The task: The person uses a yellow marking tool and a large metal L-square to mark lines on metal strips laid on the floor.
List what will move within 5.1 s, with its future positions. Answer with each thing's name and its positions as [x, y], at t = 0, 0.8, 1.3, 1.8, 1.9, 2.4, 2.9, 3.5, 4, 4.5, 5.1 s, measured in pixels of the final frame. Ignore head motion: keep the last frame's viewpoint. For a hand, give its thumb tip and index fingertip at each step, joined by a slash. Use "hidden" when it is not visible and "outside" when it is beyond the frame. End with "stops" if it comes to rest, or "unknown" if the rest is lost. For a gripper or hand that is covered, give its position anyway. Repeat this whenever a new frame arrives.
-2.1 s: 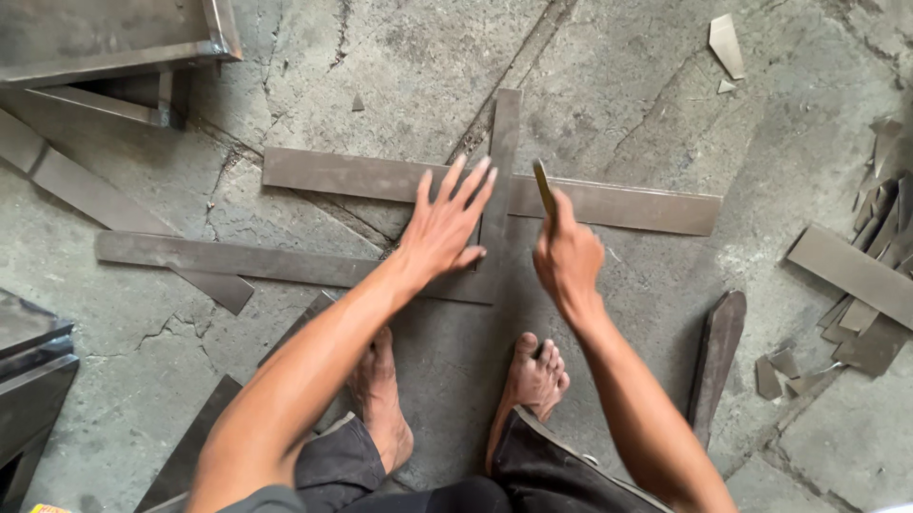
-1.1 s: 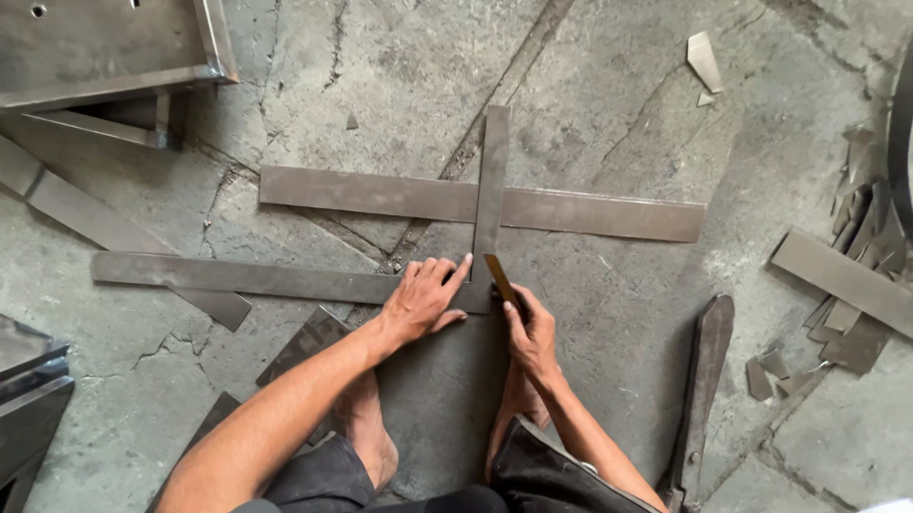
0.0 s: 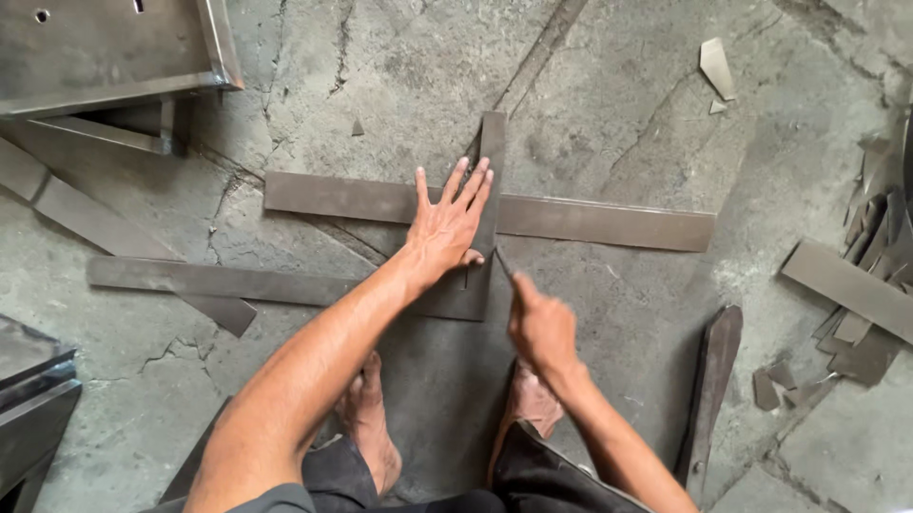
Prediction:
large metal L-square: [321, 289] [324, 287] [324, 285] [320, 284] [320, 282] [316, 277] [310, 276] [313, 276] [315, 278] [326, 275] [363, 279]
yellow marking tool: [505, 266] [495, 296] [490, 296] [492, 294] [493, 298] [494, 299] [519, 204] [554, 205] [583, 207] [649, 194] [527, 302]
long flat metal strip: [489, 212] [489, 212] [489, 212] [489, 212] [489, 212] [489, 212] [489, 212] [489, 212] [490, 198] [549, 198] [556, 205]
left hand: [478, 263]/[487, 170] [462, 318]/[464, 259] [460, 317]/[462, 258] [458, 316]/[461, 255] [458, 316]/[461, 255] [455, 315]/[460, 259] [470, 266]/[475, 184] [472, 255]/[479, 164] [439, 309]/[441, 274] [445, 304]/[450, 262] [487, 310]/[489, 274]
right hand: [519, 279]/[516, 254] [501, 317]/[499, 298] [500, 317]/[497, 301] [501, 318]/[497, 301] [501, 320]/[497, 304] [501, 317]/[492, 301] [524, 238]/[526, 215] [508, 283]/[506, 260] [583, 228]/[600, 182] [637, 225]/[656, 183] [521, 305]/[526, 288]

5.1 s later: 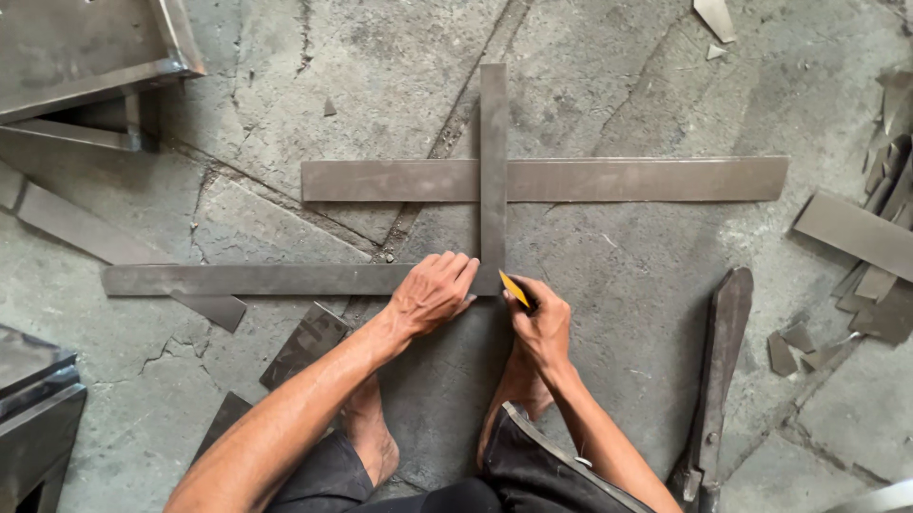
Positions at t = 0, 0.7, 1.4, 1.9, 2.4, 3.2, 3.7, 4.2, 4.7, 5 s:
large metal L-square: [340, 279] [340, 282] [333, 284] [340, 277] [337, 284] [337, 290] [334, 290] [321, 291] [321, 290] [322, 283]
yellow marking tool: [515, 291] [510, 292] [534, 192] [522, 252] [508, 269] [503, 280] [500, 280] [539, 208] [505, 172] [514, 273]
left hand: [473, 301]/[472, 264] [475, 303]/[479, 261] [497, 233]/[494, 138] [486, 300]/[481, 230] [478, 301]/[476, 241] [476, 308]/[471, 244] [475, 307]/[470, 243] [480, 255]/[469, 177] [475, 238]/[474, 144] [477, 262]/[468, 191]
right hand: [509, 294]/[513, 276] [521, 299]/[519, 274] [541, 236]/[541, 216] [530, 278]/[529, 261] [519, 290]/[517, 273] [520, 298]/[509, 273] [517, 297]/[506, 274] [541, 234]/[542, 215] [527, 214]/[522, 194] [522, 292]/[518, 275]

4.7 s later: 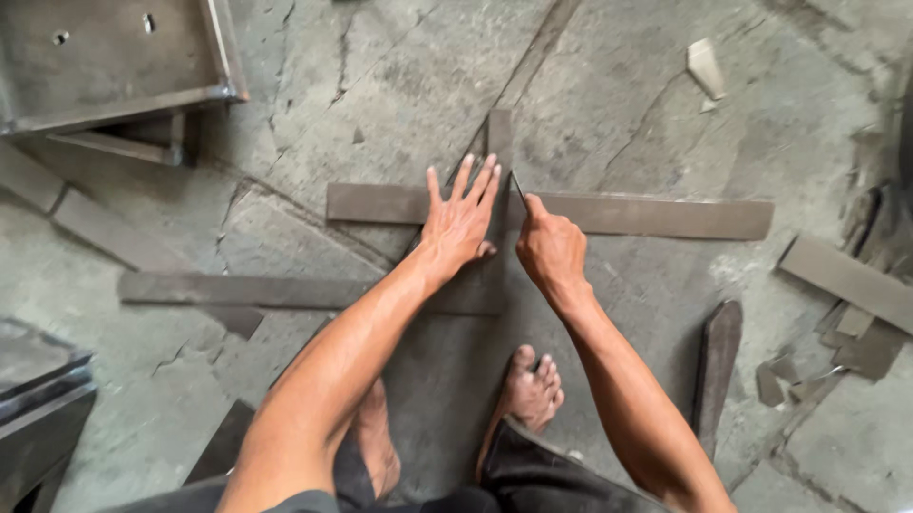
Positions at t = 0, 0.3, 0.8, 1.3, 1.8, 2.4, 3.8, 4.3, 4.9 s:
large metal L-square: [340, 294] [342, 287] [331, 278] [319, 280] [317, 283] [307, 280] [279, 276] [277, 272] [270, 276]
yellow marking tool: [519, 191] [523, 286] [488, 277] [480, 277] [484, 273] [487, 247] [441, 276] [440, 270] [454, 230]
left hand: [488, 251]/[493, 164] [489, 273]/[486, 206] [466, 305]/[462, 246] [456, 307]/[451, 247] [453, 311]/[451, 253] [460, 240]/[461, 152] [421, 299]/[413, 237] [422, 293]/[410, 229] [425, 232]/[421, 137]
right hand: [539, 230]/[534, 212] [531, 304]/[527, 287] [500, 300]/[497, 282] [491, 299]/[487, 281] [493, 293]/[492, 275] [505, 253]/[500, 226] [456, 292]/[446, 271] [460, 282]/[453, 264] [469, 236]/[463, 216]

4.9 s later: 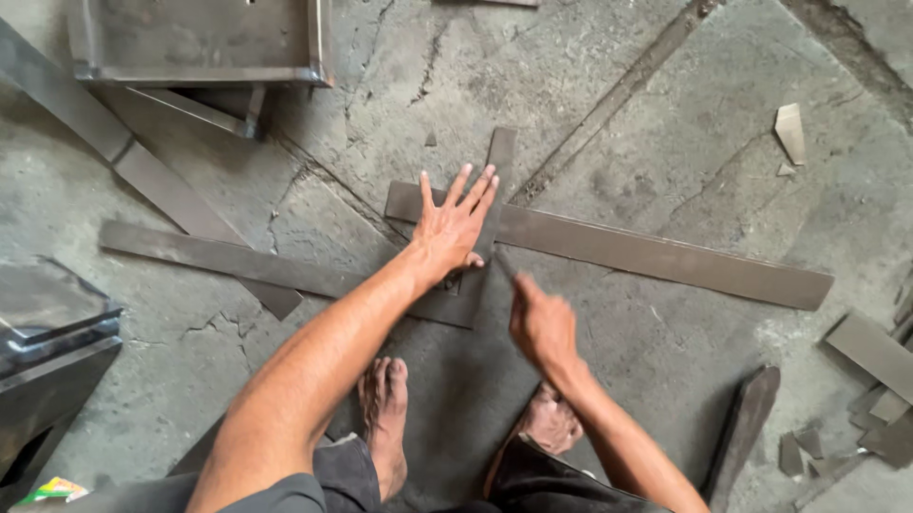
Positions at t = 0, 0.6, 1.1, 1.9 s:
large metal L-square: [321, 281] [327, 263] [328, 283] [348, 286]
yellow marking tool: [506, 268] [623, 248] [668, 235] outside
long flat metal strip: [605, 247] [605, 247] [624, 256] outside
left hand: [477, 265]/[494, 174] [472, 279]/[479, 219] [450, 319]/[451, 277] [457, 318]/[461, 278]
right hand: [520, 277]/[517, 256] [621, 269]/[621, 245] [656, 271]/[686, 229] outside

